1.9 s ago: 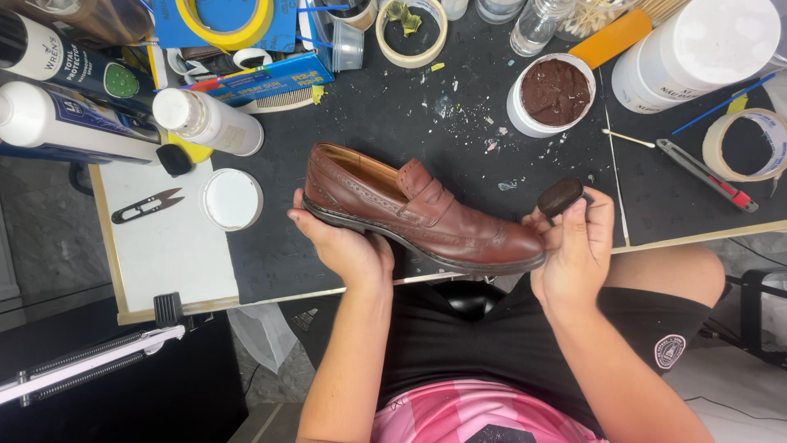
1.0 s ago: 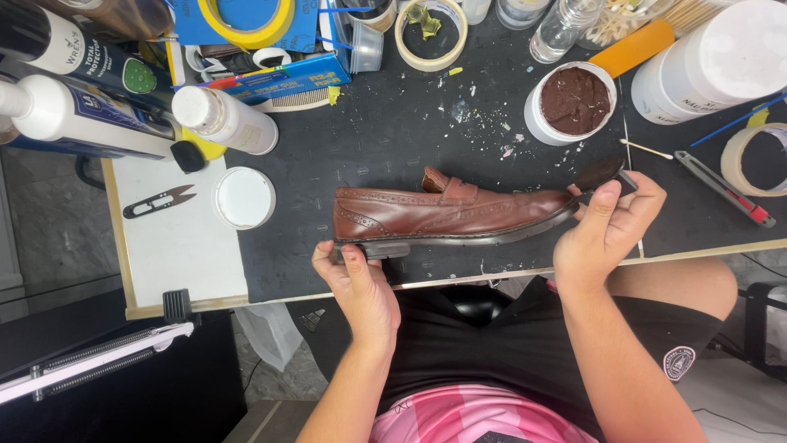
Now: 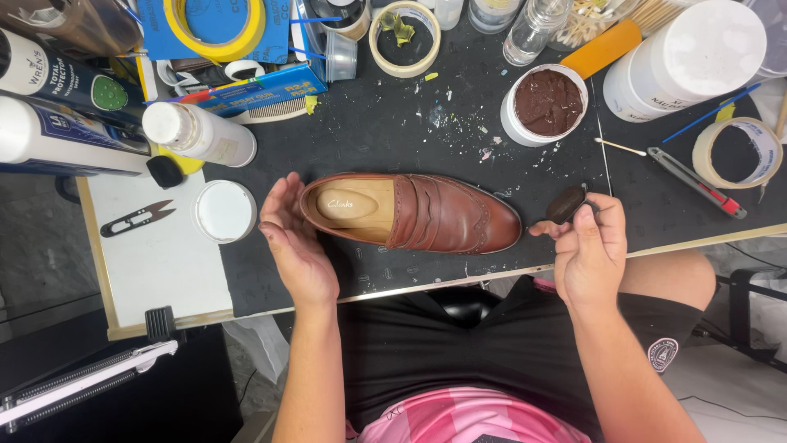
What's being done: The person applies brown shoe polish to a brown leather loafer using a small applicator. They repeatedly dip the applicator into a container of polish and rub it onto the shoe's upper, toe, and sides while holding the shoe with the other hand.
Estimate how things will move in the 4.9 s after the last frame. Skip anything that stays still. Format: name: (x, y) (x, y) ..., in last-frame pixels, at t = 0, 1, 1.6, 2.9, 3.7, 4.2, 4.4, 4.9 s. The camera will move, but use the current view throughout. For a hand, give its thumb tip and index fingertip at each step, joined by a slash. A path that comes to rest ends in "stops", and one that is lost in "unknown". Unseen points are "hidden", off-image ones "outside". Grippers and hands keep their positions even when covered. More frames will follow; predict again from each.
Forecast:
brown leather loafer: (412, 213) (407, 211) (408, 239) (408, 233) (412, 251) (415, 250) (417, 251) (413, 245)
small dark polish applicator: (566, 204) (564, 98) (554, 101) (511, 187) (455, 225) (502, 201) (433, 218) (435, 208)
left hand: (261, 226)/(282, 178) (395, 187)/(386, 227) (390, 266)/(389, 265) (417, 260)/(401, 254) (432, 293)/(416, 294) (433, 291)/(419, 291) (436, 288)/(423, 288) (433, 284)/(420, 284)
right hand: (584, 207)/(580, 204) (566, 113)/(573, 94) (550, 109)/(565, 93) (493, 188)/(510, 182) (444, 226)/(456, 214) (506, 207)/(507, 190) (442, 229)/(436, 209) (448, 217)/(441, 199)

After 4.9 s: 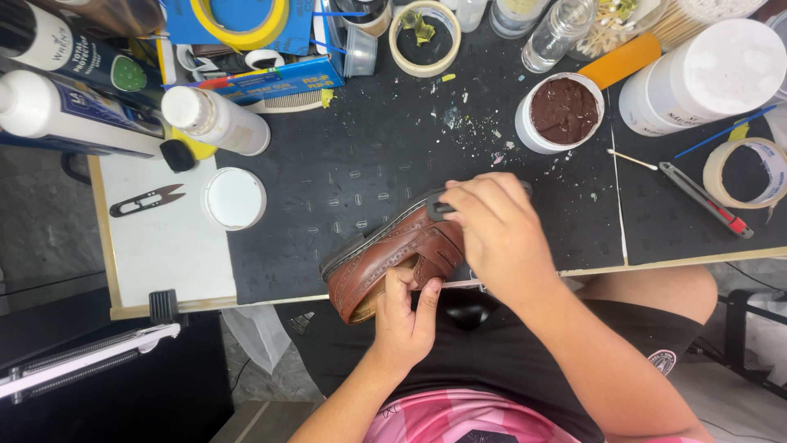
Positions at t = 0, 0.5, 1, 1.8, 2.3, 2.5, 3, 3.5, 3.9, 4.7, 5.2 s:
brown leather loafer: (416, 244) (412, 242) (412, 238) (413, 225) (409, 230) (414, 226) (416, 224) (417, 219) (421, 217) (413, 219) (421, 222)
small dark polish applicator: (441, 207) (464, 192) (515, 195) (518, 199) (465, 244) (469, 206) (463, 258) (464, 242) (472, 190) (462, 186) (465, 189)
left hand: (435, 283)/(422, 282) (429, 280)/(414, 281) (421, 274)/(408, 276) (410, 252)/(420, 228) (420, 224)/(433, 240) (421, 223)/(434, 236) (433, 219)/(433, 227) (424, 204)/(439, 196) (425, 202)/(440, 191) (415, 204)/(425, 189) (421, 209)/(429, 191)
right hand: (454, 216)/(448, 198) (477, 202)/(476, 185) (522, 199)/(526, 186) (512, 199)/(527, 188) (461, 250)/(470, 236) (463, 211)/(476, 199) (471, 272)/(466, 253) (461, 248)/(461, 233) (466, 200)/(471, 185) (454, 195)/(456, 178) (456, 195)/(460, 178)

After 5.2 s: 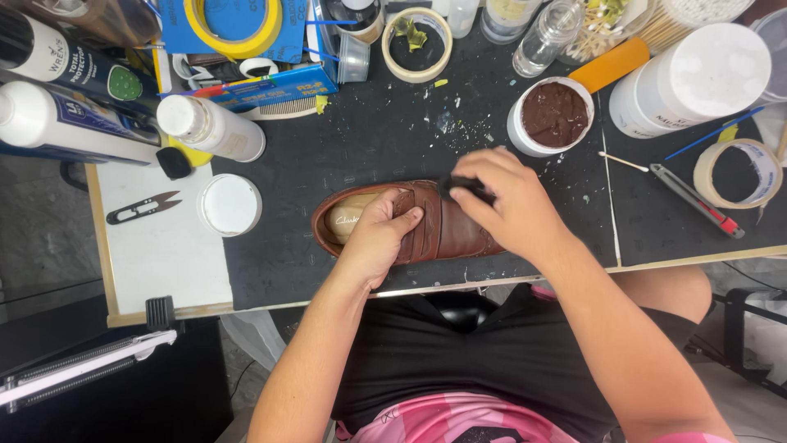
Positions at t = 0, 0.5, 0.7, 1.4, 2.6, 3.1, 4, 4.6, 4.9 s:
brown leather loafer: (419, 221) (422, 215) (421, 220) (423, 217) (424, 217) (422, 220) (428, 216) stops
small dark polish applicator: (462, 188) (476, 186) (481, 193) (469, 222) (476, 211) (469, 221) (508, 224) (524, 244) (520, 237)
left hand: (419, 209)/(428, 191) (429, 214)/(424, 202) (450, 263)/(425, 186) (443, 267)/(443, 184) (452, 260)/(456, 197) (453, 261)/(455, 192) (456, 264)/(458, 181) (457, 261)/(459, 182) (461, 266)/(466, 184)
right hand: (453, 195)/(457, 178) (470, 194)/(476, 179) (470, 198)/(475, 184) (492, 221)/(471, 213) (495, 216)/(476, 207) (489, 222)/(471, 211) (532, 225)/(508, 216) (549, 253)/(529, 237) (542, 247)/(524, 230)

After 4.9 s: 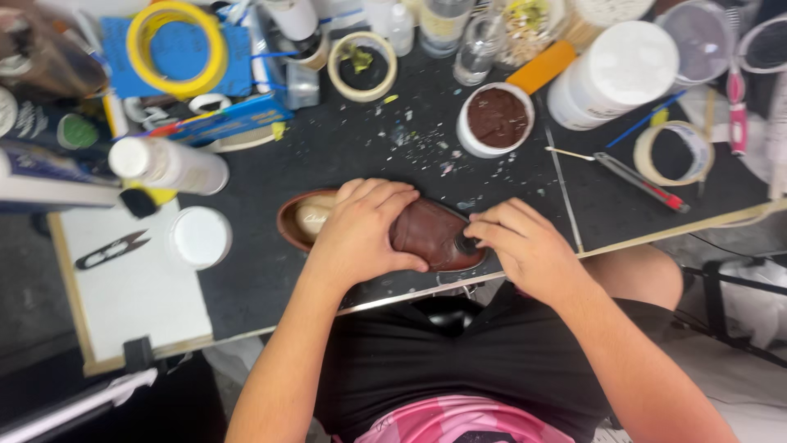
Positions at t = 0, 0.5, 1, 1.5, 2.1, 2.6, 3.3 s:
brown leather loafer: (387, 229) (373, 237) (377, 233) (377, 233) (374, 233) (368, 237) (369, 262)
small dark polish applicator: (470, 239) (428, 223) (420, 250) (476, 261) (469, 248) (474, 246) (387, 208)
left hand: (420, 274)/(413, 195) (400, 275)/(401, 208) (403, 270)/(405, 207) (404, 276)/(407, 198) (402, 276)/(404, 199) (401, 259)/(378, 182) (286, 240)/(293, 238)
right hand: (492, 245)/(472, 232) (452, 223)/(428, 217) (444, 263)/(421, 254) (490, 267)/(480, 252) (484, 256)/(473, 243) (477, 254)/(473, 236) (388, 216)/(380, 204)

